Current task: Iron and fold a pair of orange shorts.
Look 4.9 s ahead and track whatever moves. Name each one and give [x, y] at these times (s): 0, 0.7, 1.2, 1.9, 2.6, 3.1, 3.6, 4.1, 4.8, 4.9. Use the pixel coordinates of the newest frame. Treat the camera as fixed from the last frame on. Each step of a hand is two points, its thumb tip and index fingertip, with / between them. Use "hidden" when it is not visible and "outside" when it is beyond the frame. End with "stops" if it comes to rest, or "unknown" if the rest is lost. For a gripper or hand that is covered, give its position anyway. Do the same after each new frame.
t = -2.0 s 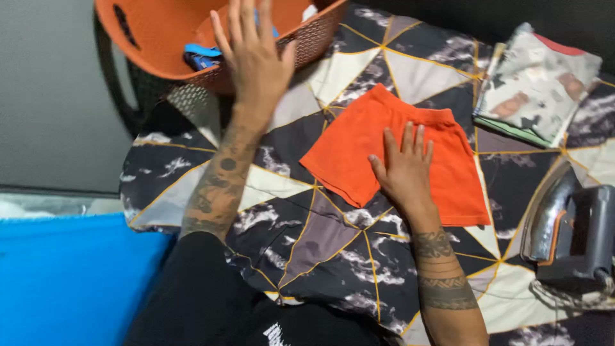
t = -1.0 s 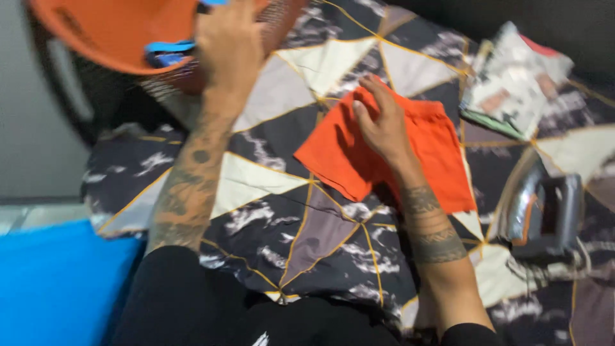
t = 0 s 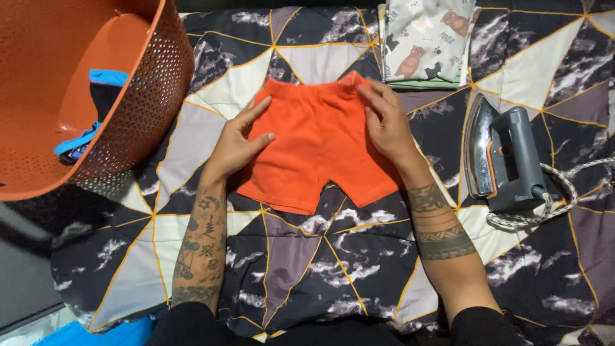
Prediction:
grey clothes iron: [504, 159] [504, 159] [504, 159] [453, 161] [366, 187] [360, 159] [389, 168] [373, 150] [372, 142] [382, 148]
left hand: [273, 139]/[270, 98] [252, 195]/[286, 142] [374, 154]/[369, 121] [335, 126]/[332, 99] [319, 118]/[313, 93] [319, 122]/[312, 92] [346, 83]/[340, 68] [338, 78]/[337, 72] [340, 83]/[338, 64] [340, 84]/[339, 63]
right hand: [370, 109]/[360, 88] [326, 138]/[328, 109] [425, 125]/[434, 109] [465, 157]/[472, 108] [359, 171]/[349, 143] [350, 131]/[350, 104] [380, 149]/[377, 115] [367, 129]/[366, 98] [366, 115]/[364, 85] [378, 123]/[376, 95]

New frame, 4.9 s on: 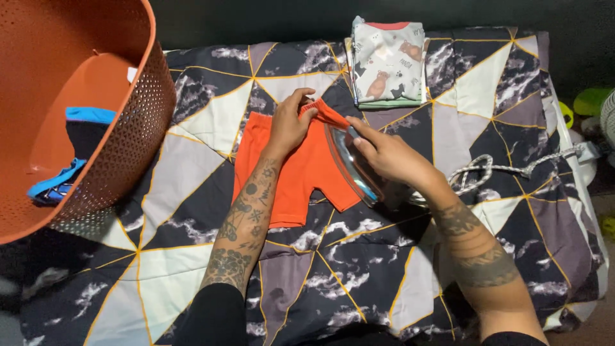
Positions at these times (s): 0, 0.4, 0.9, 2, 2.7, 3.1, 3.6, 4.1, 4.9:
grey clothes iron: [363, 165] [383, 182] [356, 162] [367, 183] [357, 175] [345, 164] [366, 187] [356, 166] [346, 166]
left hand: [315, 109]/[312, 90] [315, 113]/[311, 96] [324, 171]/[299, 133] [315, 166]/[299, 133] [315, 166]/[296, 132] [314, 168]/[293, 132] [317, 168]/[295, 132] [325, 188]/[298, 134] [294, 160]/[289, 133]
right hand: [358, 142]/[351, 116] [379, 163]/[376, 136] [349, 136]/[344, 112] [362, 161]/[357, 132] [355, 158]/[350, 131] [337, 137]/[330, 114] [360, 166]/[355, 140] [345, 138]/[341, 113] [340, 142]/[334, 120]

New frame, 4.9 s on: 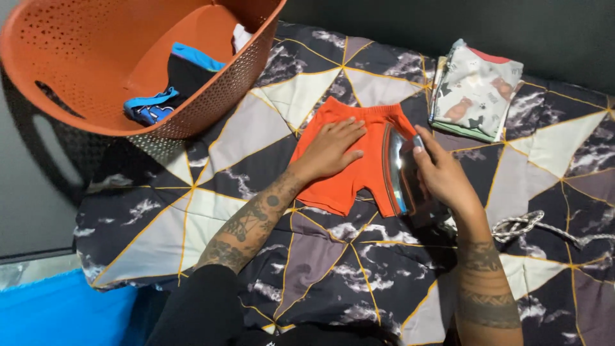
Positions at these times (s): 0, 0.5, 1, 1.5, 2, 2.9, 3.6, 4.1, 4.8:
grey clothes iron: [415, 175] [424, 185] [424, 192] [417, 182] [412, 179] [417, 177] [413, 183] [399, 169] [415, 194]
left hand: [360, 155]/[364, 129] [363, 155]/[367, 129] [363, 155]/[368, 129] [363, 155]/[367, 130] [360, 155]/[363, 131] [369, 129]/[365, 109] [394, 115]/[387, 108] [388, 109]/[387, 106] [397, 113]/[390, 112]
right hand: [415, 151]/[415, 129] [426, 158]/[425, 135] [425, 168]/[431, 143] [420, 152]/[424, 130] [416, 153]/[417, 134] [414, 152]/[413, 135] [409, 156]/[404, 140] [397, 134]/[393, 121] [410, 165]/[400, 154]

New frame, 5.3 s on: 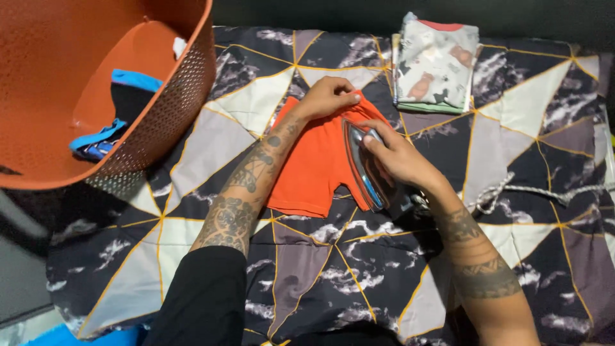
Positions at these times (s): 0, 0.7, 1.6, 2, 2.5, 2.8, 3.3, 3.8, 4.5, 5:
orange shorts: [329, 152] [319, 156] [302, 157] [314, 148] [328, 147] [323, 152] [311, 150] stops
grey clothes iron: [375, 166] [360, 167] [322, 181] [304, 164] [311, 199] [308, 173] [312, 184] [320, 163] [292, 185] [293, 166]
left hand: [358, 97]/[355, 98] [349, 97]/[347, 101] [262, 93]/[250, 89] [263, 106]/[258, 105] [272, 102]/[269, 105] [271, 106]/[266, 106] [261, 103]/[256, 100] [269, 187]/[255, 185] [258, 186]/[255, 182] [255, 188]/[253, 183]
right hand: [366, 141]/[357, 128] [351, 140]/[342, 128] [312, 153]/[302, 138] [289, 124]/[288, 119] [290, 172]/[288, 161] [285, 142]/[284, 135] [292, 167]/[284, 154] [299, 124]/[298, 118] [278, 140]/[278, 132] [283, 122]/[285, 112]

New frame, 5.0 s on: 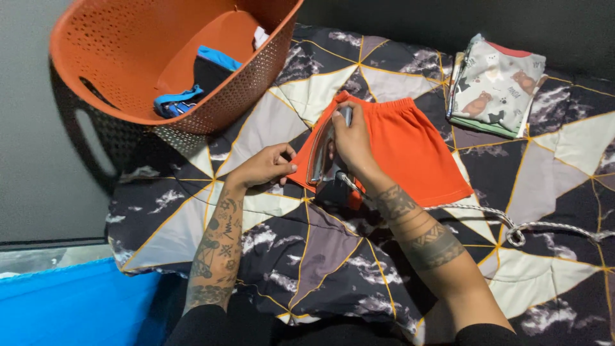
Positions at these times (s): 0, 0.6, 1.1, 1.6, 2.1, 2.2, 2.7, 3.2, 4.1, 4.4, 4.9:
grey clothes iron: [333, 157] [383, 174] [424, 184] [419, 180] [417, 180] [417, 172] [420, 184] [416, 181] [425, 200] [486, 199] [483, 195]
left hand: [295, 168]/[294, 164] [350, 116]/[346, 104] [394, 132]/[400, 110] [380, 124]/[396, 108] [376, 126]/[390, 105] [373, 123]/[387, 104] [372, 117]/[376, 97] [374, 115]/[379, 95] [386, 131]/[398, 118] [386, 132]/[397, 118] [382, 128]/[392, 114]
right hand: [334, 114]/[338, 108] [386, 144]/[385, 132] [424, 148]/[417, 144] [416, 138]/[412, 143] [415, 145]/[411, 145] [412, 130]/[408, 132] [416, 145]/[409, 149] [410, 143]/[406, 146] [423, 157]/[421, 155] [495, 160]/[489, 159] [412, 148]/[429, 128]

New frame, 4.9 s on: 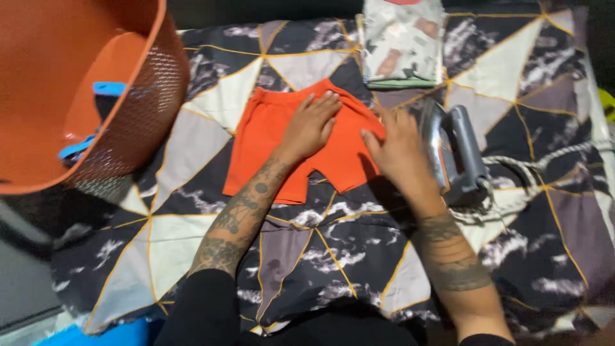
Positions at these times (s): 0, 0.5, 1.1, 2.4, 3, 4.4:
orange shorts: [303, 142] [307, 149] [263, 152] [262, 151] [300, 132] [304, 135]
left hand: [332, 120]/[338, 103] [335, 104]/[342, 92] [263, 94]/[267, 94] [260, 128]/[257, 118] [260, 156]/[275, 133] [307, 158]/[291, 120]
right hand: [365, 135]/[376, 110] [371, 140]/[382, 134] [261, 172]/[263, 160] [279, 106]/[276, 86] [331, 103]/[315, 87] [317, 128]/[332, 100]

